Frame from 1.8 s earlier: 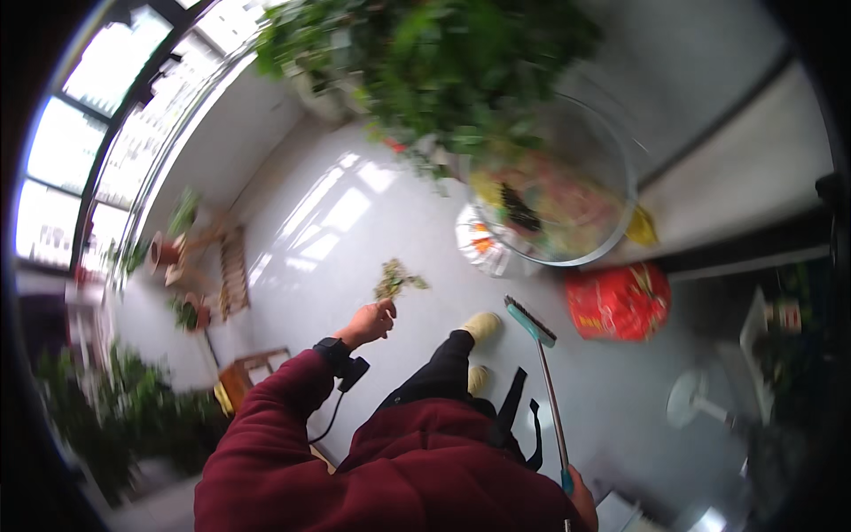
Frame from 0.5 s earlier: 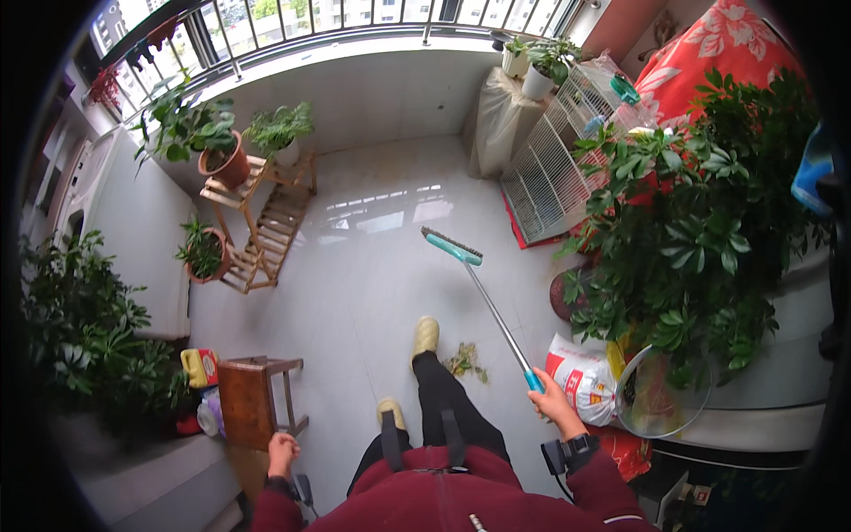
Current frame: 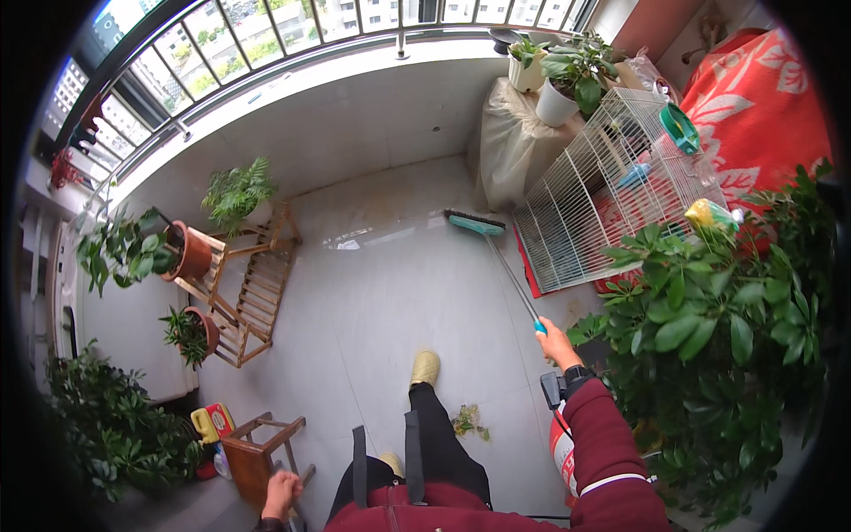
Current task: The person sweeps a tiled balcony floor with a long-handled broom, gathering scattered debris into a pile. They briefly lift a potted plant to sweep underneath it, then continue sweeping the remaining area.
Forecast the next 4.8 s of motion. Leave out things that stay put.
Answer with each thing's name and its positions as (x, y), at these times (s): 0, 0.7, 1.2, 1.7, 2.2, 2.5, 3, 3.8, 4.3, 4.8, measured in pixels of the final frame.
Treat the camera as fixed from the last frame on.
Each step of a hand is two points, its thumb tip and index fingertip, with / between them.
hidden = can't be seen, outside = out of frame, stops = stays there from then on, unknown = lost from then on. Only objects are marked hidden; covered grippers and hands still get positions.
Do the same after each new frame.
teal broom with metal handle: (509, 273) (520, 420) (498, 311) (493, 308) (510, 294) (505, 289) (492, 263) (501, 283) (543, 266) (495, 128)
small plant in cream scalloped pot: (527, 65) (527, 65) (527, 65) (527, 65) (527, 65) (527, 65) (529, 64) (452, 68) (444, 72) (420, 60)
left hand: (292, 480)/(297, 481) (316, 361)/(319, 364) (357, 178)/(355, 180) (473, 86)/(477, 93) (508, 70)/(510, 77) (504, 75)/(509, 80) (510, 73)/(512, 71) (422, 72)/(426, 80) (413, 76)/(418, 85) (390, 63)/(393, 72)
right hand: (539, 336)/(542, 319) (557, 481)/(560, 466) (505, 408)/(513, 403) (496, 384)/(499, 383) (515, 351)/(522, 351) (502, 342)/(506, 344) (469, 311)/(475, 317) (509, 354)/(516, 366) (580, 342)/(590, 342) (502, 151)/(516, 145)

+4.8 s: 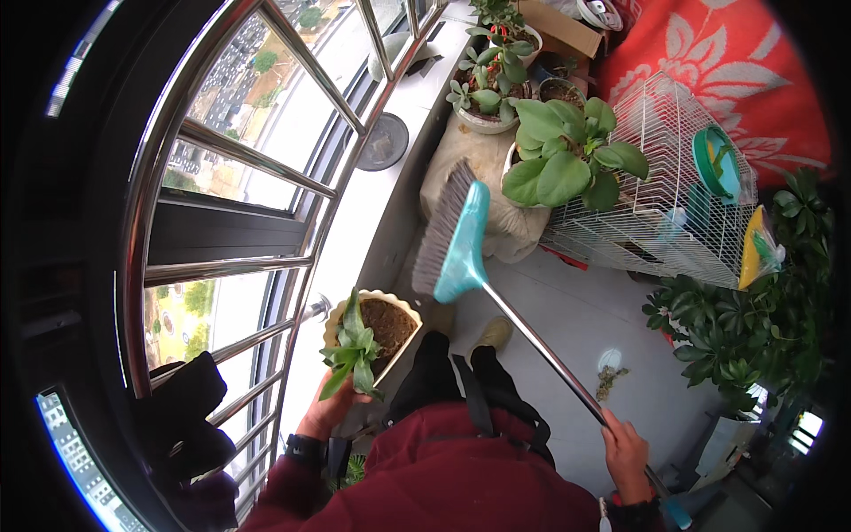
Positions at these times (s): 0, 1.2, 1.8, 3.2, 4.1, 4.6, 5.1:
teal broom with metal handle: (539, 343) (565, 374) (561, 397) (549, 385) (540, 391) (533, 379) (548, 394)
small plant in cream scalloped pot: (368, 338) (394, 319) (444, 192) (470, 157) stops
left hand: (356, 377)/(362, 368) (376, 364)/(379, 350) (433, 239)/(437, 242) (472, 202)/(465, 177) (430, 207)/(435, 205) (401, 303)/(403, 306) (388, 339)/(391, 341)
right hand: (607, 433)/(610, 411) (605, 492)/(610, 474) (570, 501)/(580, 488) (555, 477)/(570, 468) (551, 478)/(568, 468) (556, 455)/(563, 442) (559, 460)/(566, 444)

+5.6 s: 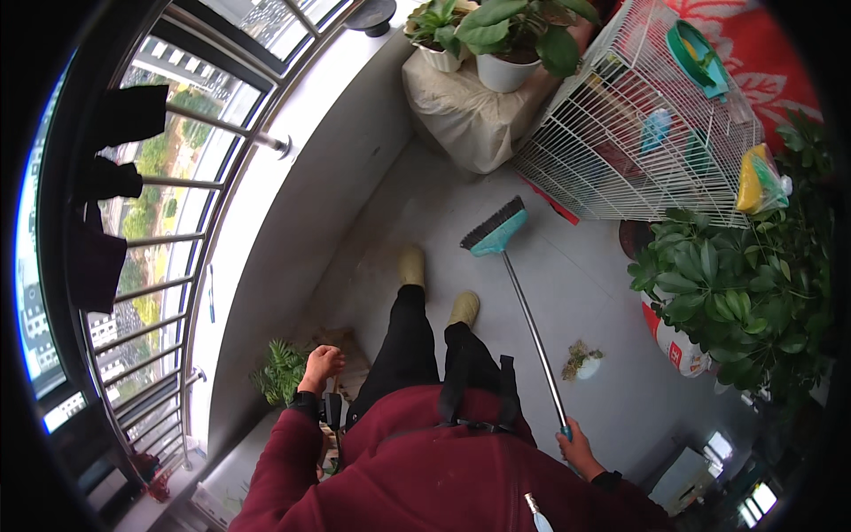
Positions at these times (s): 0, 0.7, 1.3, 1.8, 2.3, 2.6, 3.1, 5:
teal broom with metal handle: (525, 310) (543, 335) (424, 324) (439, 328) (344, 354) (306, 355) (344, 335) (480, 298)
left hand: (336, 349)/(339, 351) (339, 400)/(342, 401) (343, 407)/(348, 407) (355, 417)/(359, 418) (354, 387)/(360, 386) (347, 408)/(352, 408) (353, 417)/(357, 417) (356, 391)/(360, 392)
right hand: (558, 435)/(567, 416) (571, 402)/(575, 388) (495, 405)/(489, 385) (500, 372)/(498, 351) (448, 452)/(454, 420) (373, 423)/(375, 386) (398, 375)/(394, 347) (518, 358)/(528, 343)

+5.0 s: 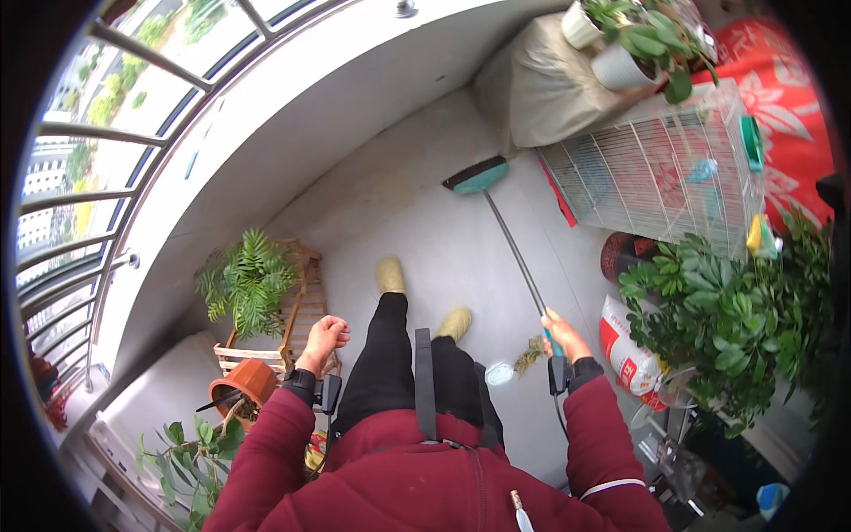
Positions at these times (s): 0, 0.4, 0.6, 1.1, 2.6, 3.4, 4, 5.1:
teal broom with metal handle: (515, 250) (538, 364) (544, 408) (578, 354) (521, 425) (522, 432) (436, 415) (497, 428)
left hand: (341, 322)/(345, 325) (369, 352)/(370, 353) (400, 387)/(399, 388) (393, 406)/(391, 406) (366, 453)/(367, 453) (402, 483)/(403, 482) (391, 483)/(394, 481) (384, 477)/(387, 477)
right hand: (544, 319)/(547, 309) (542, 428)/(543, 418) (541, 462)/(542, 453) (565, 398)/(566, 386) (535, 482)/(540, 472) (552, 470)/(553, 460) (492, 450)/(489, 436) (526, 473)/(528, 461)

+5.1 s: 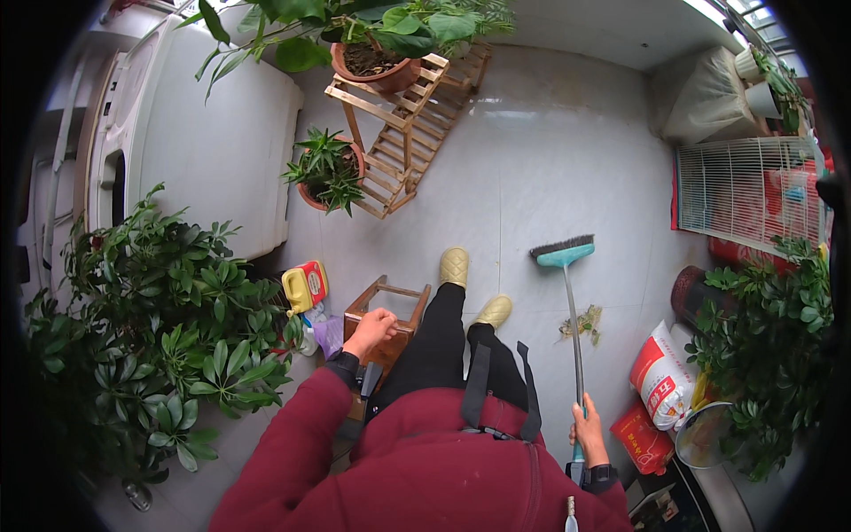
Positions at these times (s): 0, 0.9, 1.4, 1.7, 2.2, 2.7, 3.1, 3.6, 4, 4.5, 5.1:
teal broom with metal handle: (574, 326) (498, 190) (498, 174) (506, 185) (513, 185) (492, 170) (544, 176) (565, 137) (537, 161) (576, 142) (590, 122)
left hand: (393, 317)/(396, 321) (514, 220)/(516, 227) (503, 195)/(507, 204) (525, 225)/(518, 223) (524, 217)/(516, 216) (501, 198)/(495, 197) (562, 210)/(556, 208) (582, 158)/(577, 158) (554, 199)/(552, 200) (599, 193)/(593, 200) (578, 129)/(575, 143)
right hand: (575, 410)/(580, 397) (570, 298)/(562, 261) (554, 246)/(546, 232) (581, 288)/(566, 270) (561, 276)/(556, 260) (553, 262)/(543, 243) (580, 298)/(583, 279) (617, 212)/(614, 206) (576, 256)/(578, 241) (635, 234)/(639, 220) (688, 166)/(672, 148)

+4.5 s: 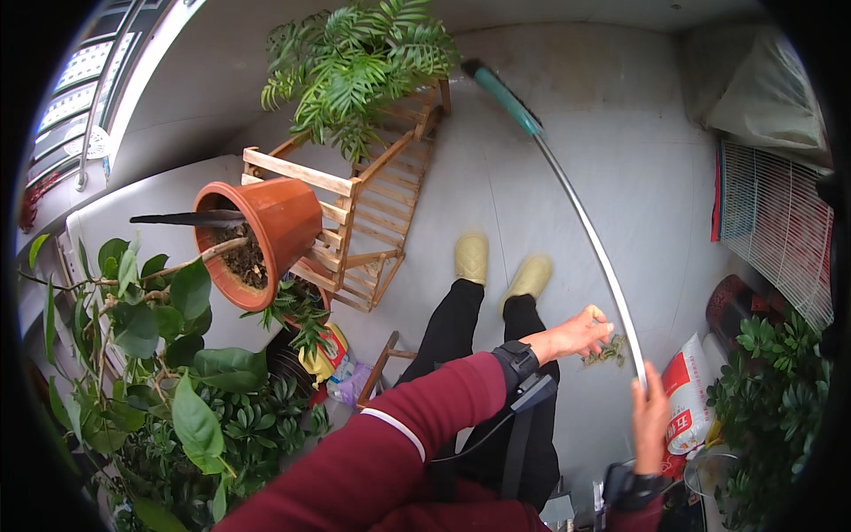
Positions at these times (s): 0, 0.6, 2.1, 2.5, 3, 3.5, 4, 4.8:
teal broom with metal handle: (586, 222) (608, 195) (571, 247) (560, 248) (566, 277) (549, 259) (540, 247) (525, 278)
left hand: (607, 325)/(599, 323) (588, 216)/(585, 226) (560, 225)/(566, 222) (546, 217)/(549, 214) (553, 248)/(556, 244) (529, 224)/(529, 217) (521, 217)/(522, 211) (558, 291)/(557, 285)
right hand: (638, 385)/(652, 361) (740, 314)/(726, 273) (676, 454)/(667, 384) (654, 448)/(648, 386) (652, 464)/(647, 407) (631, 405)/(622, 348) (642, 393)/(629, 340) (633, 442)/(623, 399)

